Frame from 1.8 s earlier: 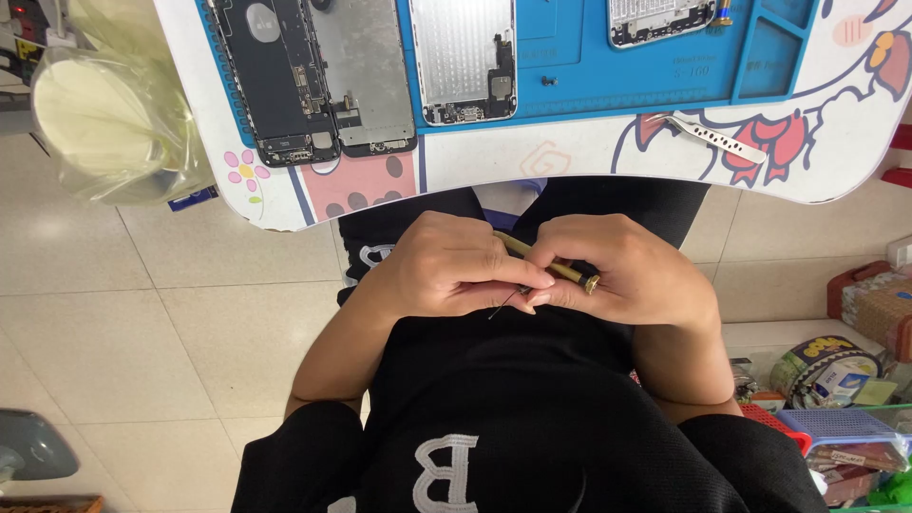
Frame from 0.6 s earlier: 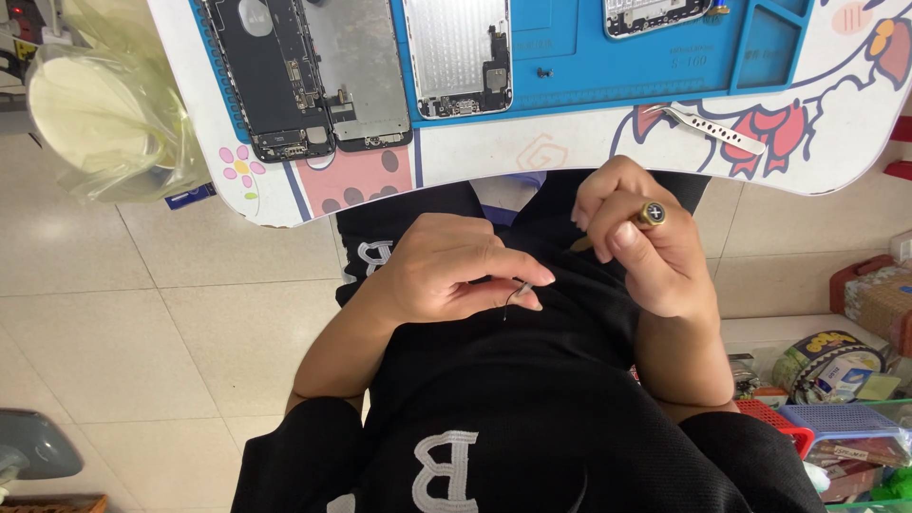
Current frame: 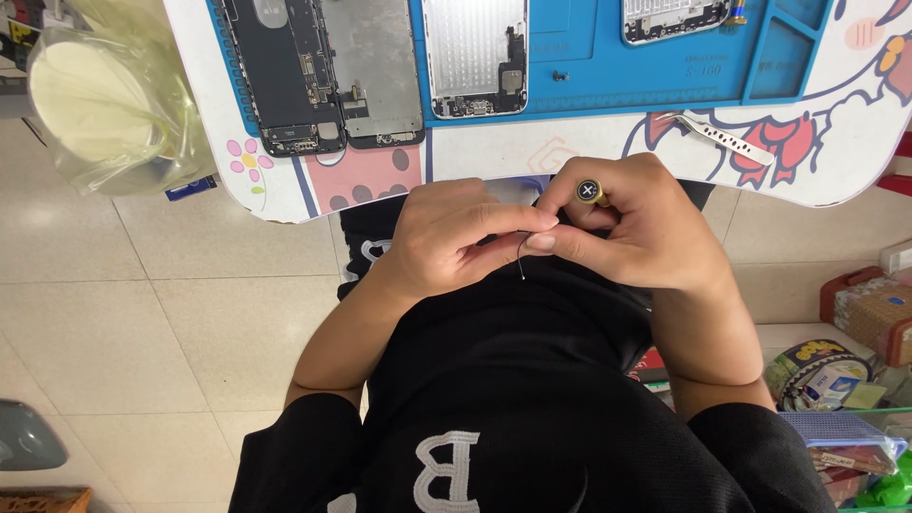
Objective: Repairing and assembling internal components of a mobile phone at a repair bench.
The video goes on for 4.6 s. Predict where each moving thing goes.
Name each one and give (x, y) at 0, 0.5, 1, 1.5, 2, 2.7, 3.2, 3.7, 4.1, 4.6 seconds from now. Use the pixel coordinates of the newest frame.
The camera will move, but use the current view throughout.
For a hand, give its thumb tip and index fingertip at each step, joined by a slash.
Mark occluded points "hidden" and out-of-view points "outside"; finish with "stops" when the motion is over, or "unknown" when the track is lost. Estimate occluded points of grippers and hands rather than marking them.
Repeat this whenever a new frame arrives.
gold precision screwdriver: (594, 195) outside (563, 29) (561, 33) (555, 33) (533, 37) (528, 41) hidden hidden hidden
small antenna module with thin black cable: (522, 252) (506, 158) (491, 64) (491, 67) stops
left hand: (541, 243)/(544, 214) (468, 134)/(478, 115) (438, 124)/(474, 100) (433, 127)/(479, 88) (443, 126)/(487, 91) (447, 141)/(489, 84) (452, 152)/(494, 89) (456, 153)/(493, 95) (465, 148)/(490, 92) (468, 143)/(488, 86)
right hand: (536, 241)/(552, 222) (538, 40)/(556, 29) (509, 51)/(527, 49) (506, 53)/(533, 45) (511, 61)/(530, 48) (523, 60)/(532, 48) (520, 59)/(531, 50) (522, 61)/(543, 59) (524, 65)/(546, 60) (525, 65)/(550, 64)

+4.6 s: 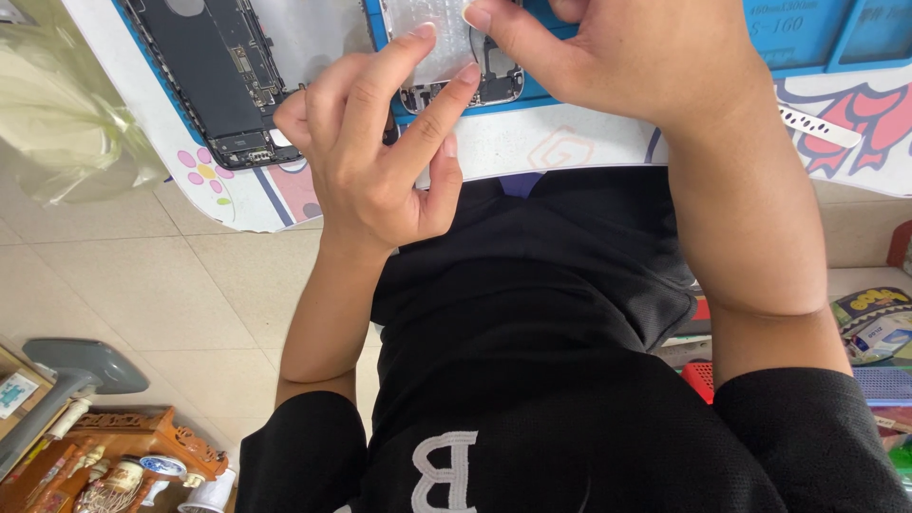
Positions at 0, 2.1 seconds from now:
left hand: (449, 139)/(468, 68) (459, 108)/(477, 80)
right hand: (522, 26)/(557, 20) (522, 33)/(537, 19)

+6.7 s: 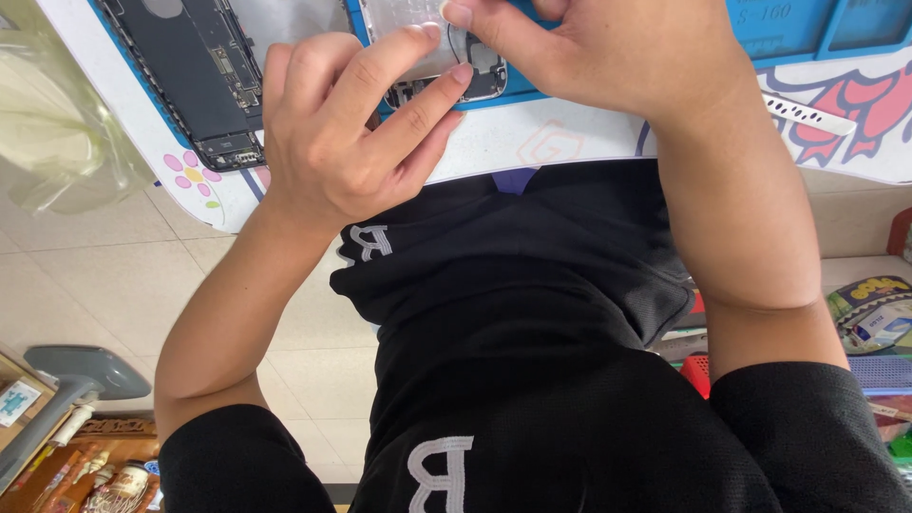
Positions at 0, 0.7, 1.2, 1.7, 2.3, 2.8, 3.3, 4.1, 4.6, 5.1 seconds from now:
right hand: (508, 27)/(521, 11) (496, 19)/(514, 2) (495, 31)/outside (478, 32)/(512, 8) (475, 30)/(511, 8) (500, 36)/outside (484, 27)/outside (470, 30)/(506, 7) (480, 32)/(509, 6) (480, 28)/outside

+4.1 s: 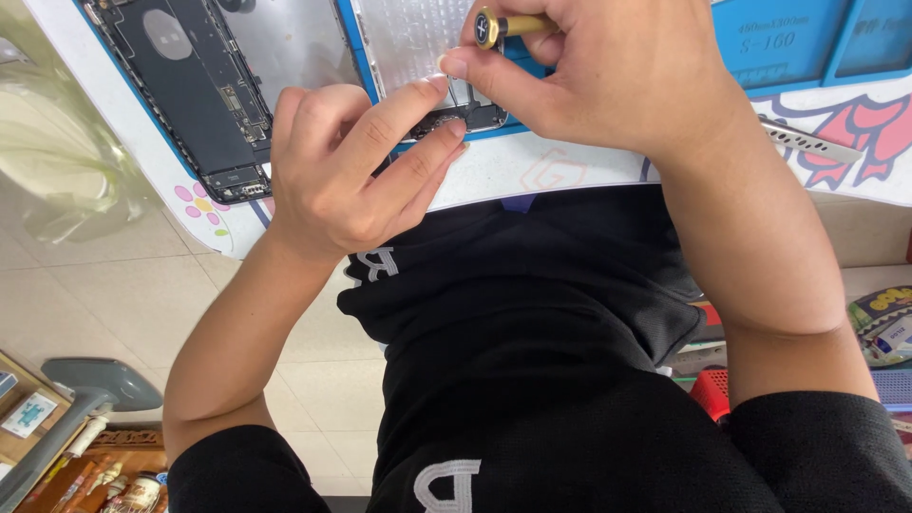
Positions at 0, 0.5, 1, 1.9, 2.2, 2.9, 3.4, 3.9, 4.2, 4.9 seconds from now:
gold precision screwdriver: (516, 26) (513, 23) (509, 20) (513, 24) (526, 17) outside outside outside outside (500, 229)
small antenna module with thin black cable: (456, 87) (455, 84) (452, 80) (456, 91) (452, 75) (425, 101) stops
tiny metal bracket: hidden hidden hidden hidden hidden outside outside outside (501, 18) (447, 259)
left hand: (450, 130)/(452, 118) (445, 129)/(451, 117) (446, 127)/(451, 118) (465, 165)/(450, 146) (479, 179)/(461, 159) (387, 186)/(358, 169) (390, 167)/(360, 144) (393, 168)/(360, 139) (385, 165)/(359, 135) (466, 264)/(453, 222)
right hand: (469, 65)/(504, 43) (479, 66)/(507, 41) (479, 63)/(511, 31) (462, 66)/(486, 44) (467, 62)/(485, 36) outside outside outside outside (473, 261)/(461, 231)

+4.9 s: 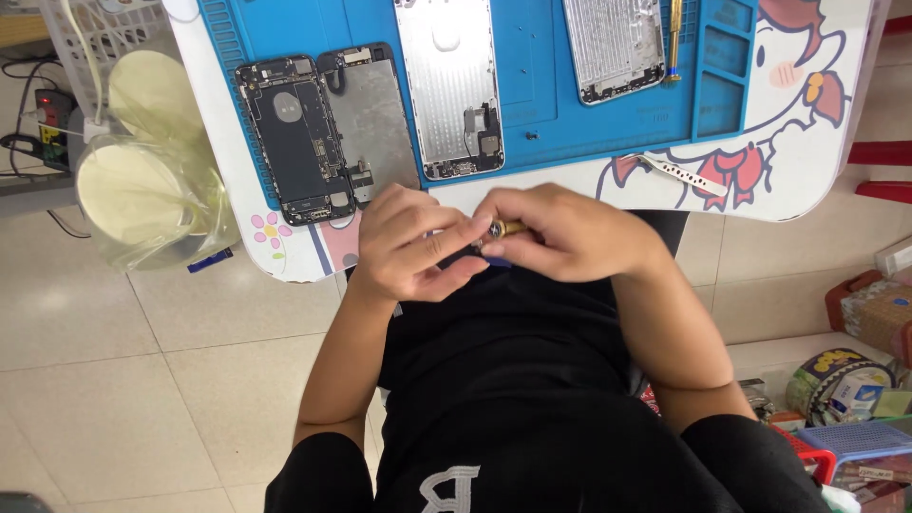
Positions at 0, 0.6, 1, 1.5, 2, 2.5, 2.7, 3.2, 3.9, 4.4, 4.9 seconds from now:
gold precision screwdriver: (510, 228) (538, 311) (560, 291) (556, 324) (570, 325) (561, 313) (559, 297) (532, 188) (547, 194) (525, 228) (522, 228)
tiny metal bracket: (477, 245) (504, 288) (519, 313) hidden hidden hidden (512, 324) (477, 202) (479, 190) stops
left hand: (488, 256)/(482, 217) (520, 350)/(513, 330) (517, 313)/(515, 305) (524, 372)/(524, 367) (527, 375)/(521, 369) (518, 357)/(509, 347) (510, 331)/(503, 323) (478, 245)/(467, 229) (463, 219)/(466, 185) (454, 215)/(467, 181) (466, 216)/(470, 185)
right hand: (493, 252)/(482, 233) (521, 342)/(519, 330) (521, 308)/(527, 301) (529, 341)/(535, 340) (534, 340)/(538, 339) (526, 331)/(527, 328) (525, 318)/(526, 313) (495, 202)/(502, 195) (505, 188)/(505, 176) (499, 205)/(493, 186) (499, 208)/(491, 186)

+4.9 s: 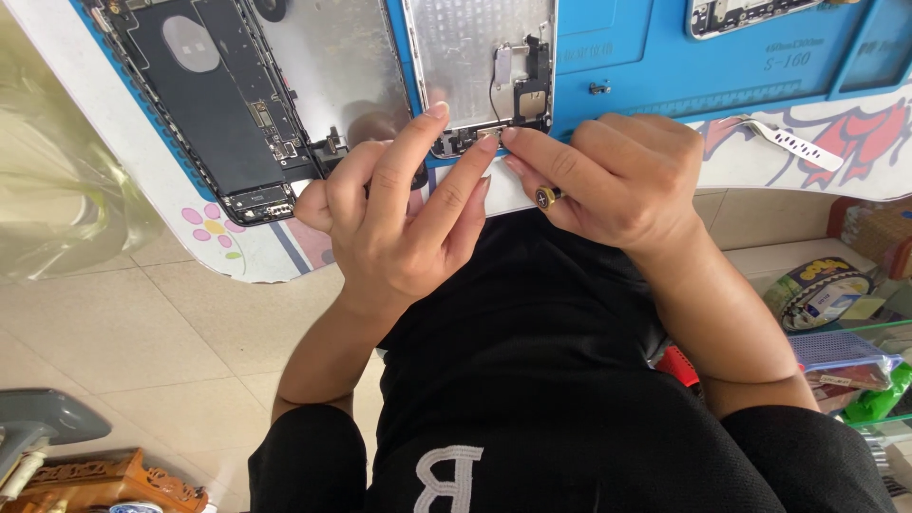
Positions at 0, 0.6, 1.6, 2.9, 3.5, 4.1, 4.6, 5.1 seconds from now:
gold precision screwdriver: (551, 195) (557, 200) (739, 233) outside (733, 139) (688, 151) (676, 154) (680, 153)
left hand: (475, 173)/(485, 134) (485, 177)/(495, 145) (507, 193)/(488, 149) (511, 163)/(498, 150) (555, 170)/(482, 203) (586, 198)/(555, 162) (582, 194)/(552, 162) (585, 190)/(563, 168)
right hand: (520, 159)/(515, 133) (524, 170)/(528, 144) (694, 203)/(643, 172) (908, 4)/outside (709, 144)/(711, 116) (691, 161)/(680, 124) (671, 168)/(667, 130) (673, 163)/(669, 126)

